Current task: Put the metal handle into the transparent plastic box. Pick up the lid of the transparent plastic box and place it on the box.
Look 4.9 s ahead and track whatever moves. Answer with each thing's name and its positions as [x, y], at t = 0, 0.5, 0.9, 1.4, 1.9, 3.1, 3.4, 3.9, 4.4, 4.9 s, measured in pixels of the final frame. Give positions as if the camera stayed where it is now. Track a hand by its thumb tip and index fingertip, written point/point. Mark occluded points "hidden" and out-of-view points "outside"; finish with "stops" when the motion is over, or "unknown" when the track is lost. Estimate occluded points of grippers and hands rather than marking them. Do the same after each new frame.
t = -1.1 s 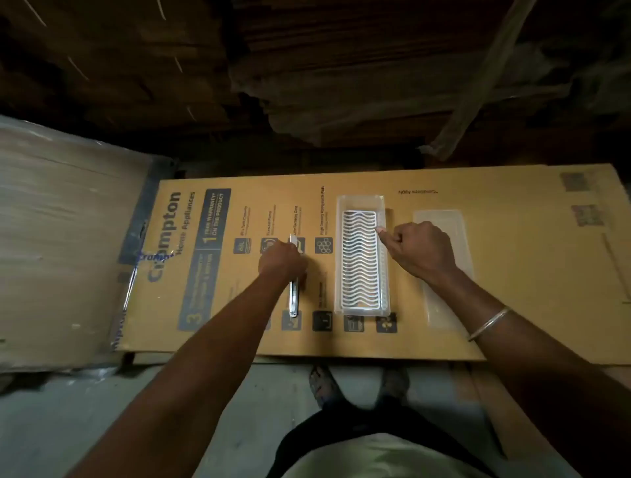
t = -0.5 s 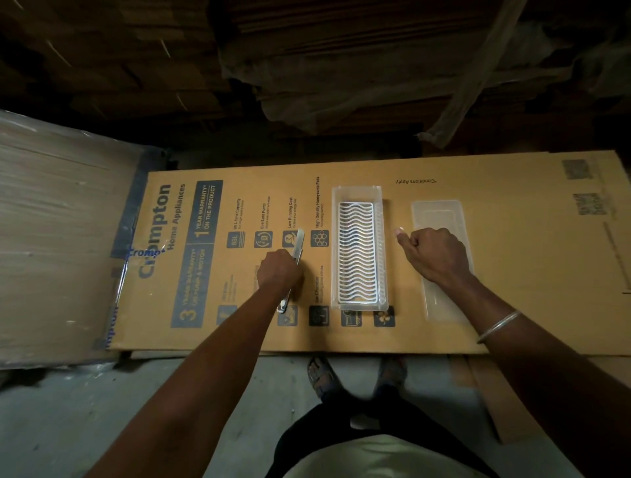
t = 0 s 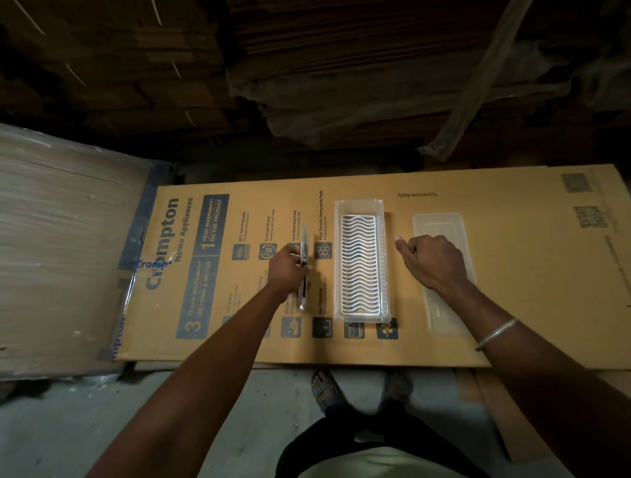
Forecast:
slim metal handle with black grip: [304, 269] [312, 255] [311, 243] [335, 241] [363, 259] [358, 269] stops
translucent plastic lid: [446, 273] [446, 273] [446, 273] [446, 273] [446, 273] [439, 265] [412, 242] [362, 258] stops
left hand: [309, 268]/[299, 257] [318, 266]/[315, 244] [319, 265]/[313, 225] [337, 244]/[336, 224] [354, 255]/[360, 252] [344, 254]/[329, 245] [347, 251]/[328, 239] [343, 285]/[338, 287] [344, 313]/[334, 290] [347, 321]/[336, 288]
right hand: [398, 237]/[413, 261] [395, 229]/[412, 256] [393, 225]/[410, 249] [400, 226]/[414, 250] [424, 235]/[436, 261] [410, 262]/[456, 232] [380, 238]/[423, 203] [332, 255]/[370, 217] [346, 235]/[369, 212] [365, 234]/[377, 199]

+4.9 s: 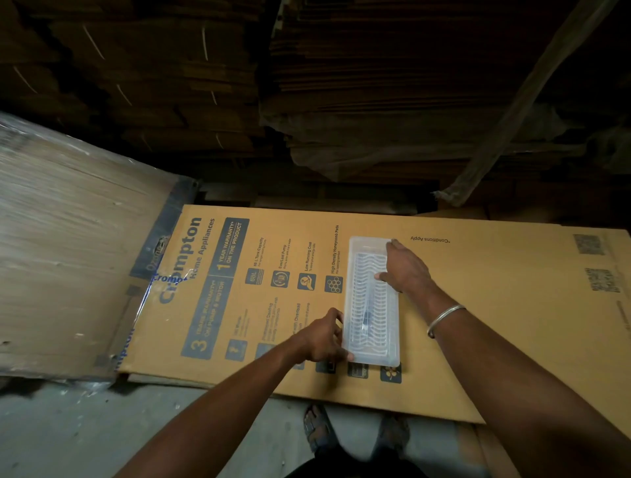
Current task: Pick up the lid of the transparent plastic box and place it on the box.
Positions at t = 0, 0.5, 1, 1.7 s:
left hand: [352, 361]/[343, 325] [349, 363]/[341, 321] [404, 363]/[359, 288] [406, 356]/[357, 288]

